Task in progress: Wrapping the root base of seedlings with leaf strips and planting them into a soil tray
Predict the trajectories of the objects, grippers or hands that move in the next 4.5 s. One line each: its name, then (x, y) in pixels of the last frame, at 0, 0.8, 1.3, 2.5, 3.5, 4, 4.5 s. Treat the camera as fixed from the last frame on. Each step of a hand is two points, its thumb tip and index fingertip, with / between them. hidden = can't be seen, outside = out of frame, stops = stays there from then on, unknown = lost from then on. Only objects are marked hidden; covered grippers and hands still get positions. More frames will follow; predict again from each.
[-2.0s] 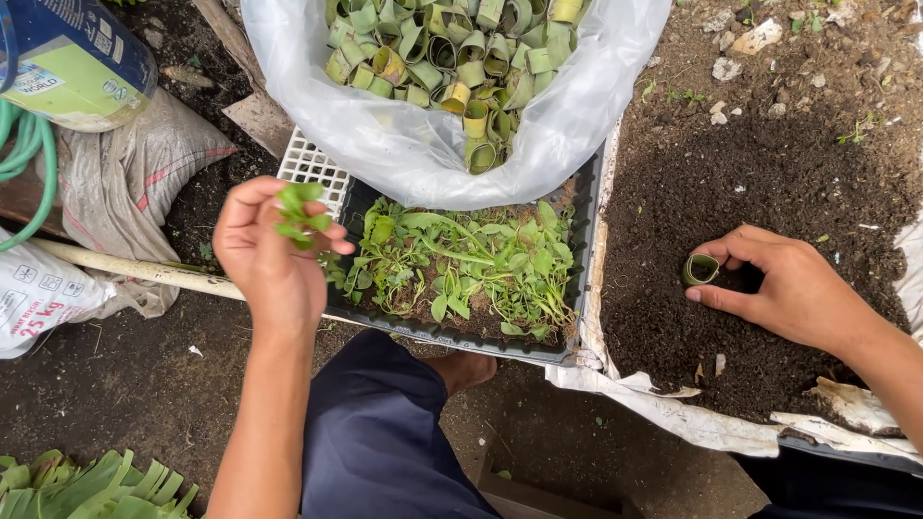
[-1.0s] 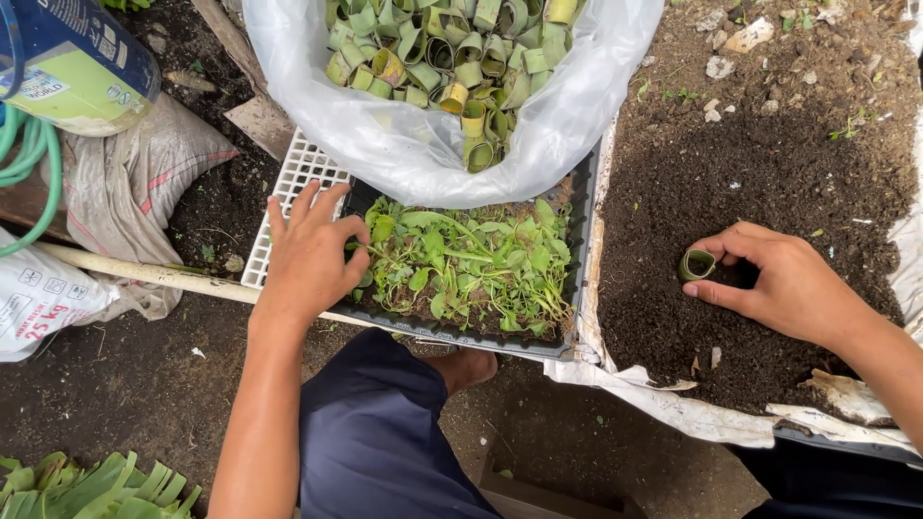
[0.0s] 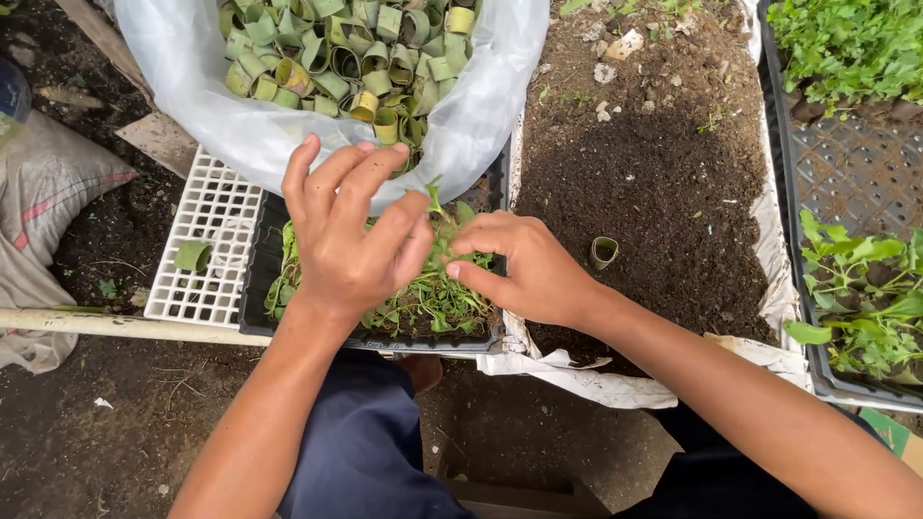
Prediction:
small green seedling: (434, 205) (501, 186) (480, 194) (587, 209) (582, 228) stops
left hand: (407, 197)/(416, 206) (477, 224)/(482, 208) (497, 203)/(500, 189) (589, 217)/(594, 214) (573, 232)/(577, 232) stops
right hand: (445, 267)/(448, 270) (505, 215)/(497, 209) (510, 228)/(503, 229) (594, 263)/(585, 234) (612, 315)/(602, 277) (601, 268)/(596, 224) (606, 266)/(599, 207)

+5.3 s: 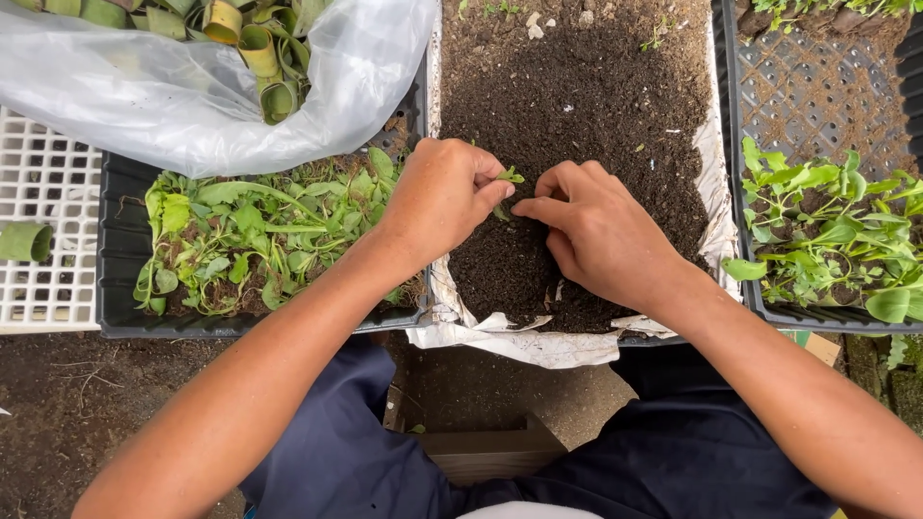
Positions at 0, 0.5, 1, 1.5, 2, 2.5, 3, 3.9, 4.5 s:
left hand: (500, 184)/(507, 186) (501, 184)/(505, 186) (501, 182)/(505, 185) (505, 183)/(510, 182) (511, 172)/(520, 166) (509, 174)/(519, 167) (506, 175)/(515, 171) stops
right hand: (560, 228)/(527, 212) (517, 229)/(521, 190) (543, 231)/(550, 201) (546, 196)/(533, 179) (560, 224)/(537, 167) (548, 235)/(518, 179) (566, 218)/(527, 185) (566, 225)/(521, 193) (537, 224)/(547, 188)

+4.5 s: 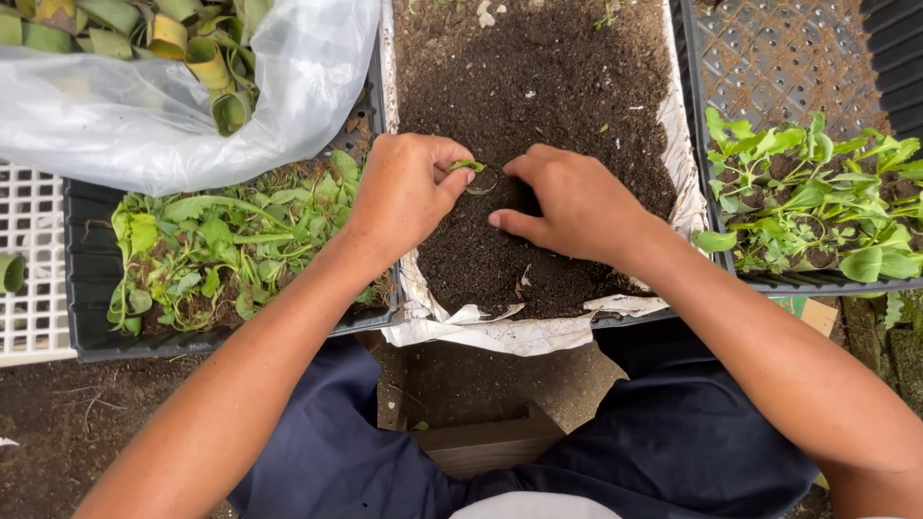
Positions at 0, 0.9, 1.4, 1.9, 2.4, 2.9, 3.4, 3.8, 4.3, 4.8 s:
small green seedling: (467, 166) (465, 165) (504, 166) (500, 151) (486, 143) (479, 154) stops
rolled green leaf-strip ring: (480, 182) (480, 182) (504, 183) (510, 169) (510, 171) (503, 166) stops
left hand: (458, 171)/(471, 165) (459, 170)/(471, 162) (458, 179)/(468, 147) (495, 197)/(478, 134) (498, 161)/(497, 141) (480, 157)/(494, 140) (473, 160)/(491, 145) (484, 159)/(499, 147) (479, 159)/(489, 147) (483, 162)/(491, 140)
right hand: (500, 213)/(509, 176) (496, 199)/(474, 158) (502, 199)/(485, 157) (512, 189)/(491, 95) (512, 191)/(504, 104) (505, 165)/(488, 140) (494, 178)/(487, 143) (505, 160)/(493, 144) (505, 164)/(493, 148) (501, 197)/(494, 144)

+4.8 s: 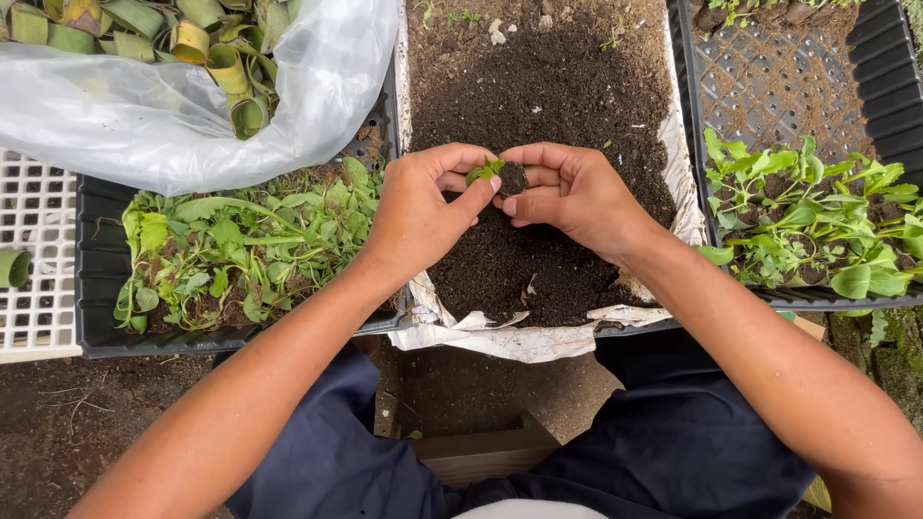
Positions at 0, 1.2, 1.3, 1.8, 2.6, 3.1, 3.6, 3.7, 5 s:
small green seedling: (487, 170) (749, 56) (816, 47) (899, 142) (902, 168) outside outside outside hidden
rolled green leaf-strip ring: (509, 180) (747, 87) (819, 77) (918, 148) hidden hidden hidden hidden hidden
left hand: (490, 178)/(498, 157) (514, 208)/(514, 148) (513, 207)/(516, 148) (515, 205)/(520, 150) (518, 205)/(523, 148) (518, 207)/(524, 150) (522, 210)/(530, 153) stops
right hand: (506, 211)/(499, 160) (735, 99)/(735, 80) (800, 94)/(798, 77) (899, 164)/(920, 134) outside/(916, 175) outside/(922, 176) outside outside outside/(894, 131)

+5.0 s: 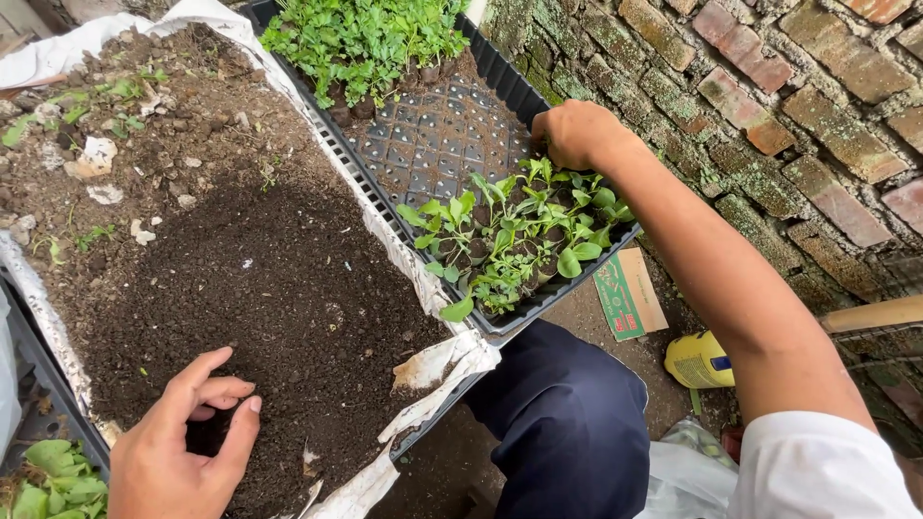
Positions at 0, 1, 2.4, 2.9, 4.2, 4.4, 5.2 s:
rolled green leaf-strip ring: hidden hidden hidden hidden (234, 472) (228, 481) (216, 441)
left hand: (249, 401)/(227, 348) (250, 401)/(229, 346) outside outside (216, 497)/(223, 495) (206, 507)/(219, 503) (203, 464)/(206, 464)
right hand: (566, 147)/(534, 138) (564, 163)/(554, 151) (274, 401)/(255, 374) (303, 419)/(282, 393) (252, 490)/(193, 471) (239, 500)/(182, 491) (239, 452)/(181, 429)

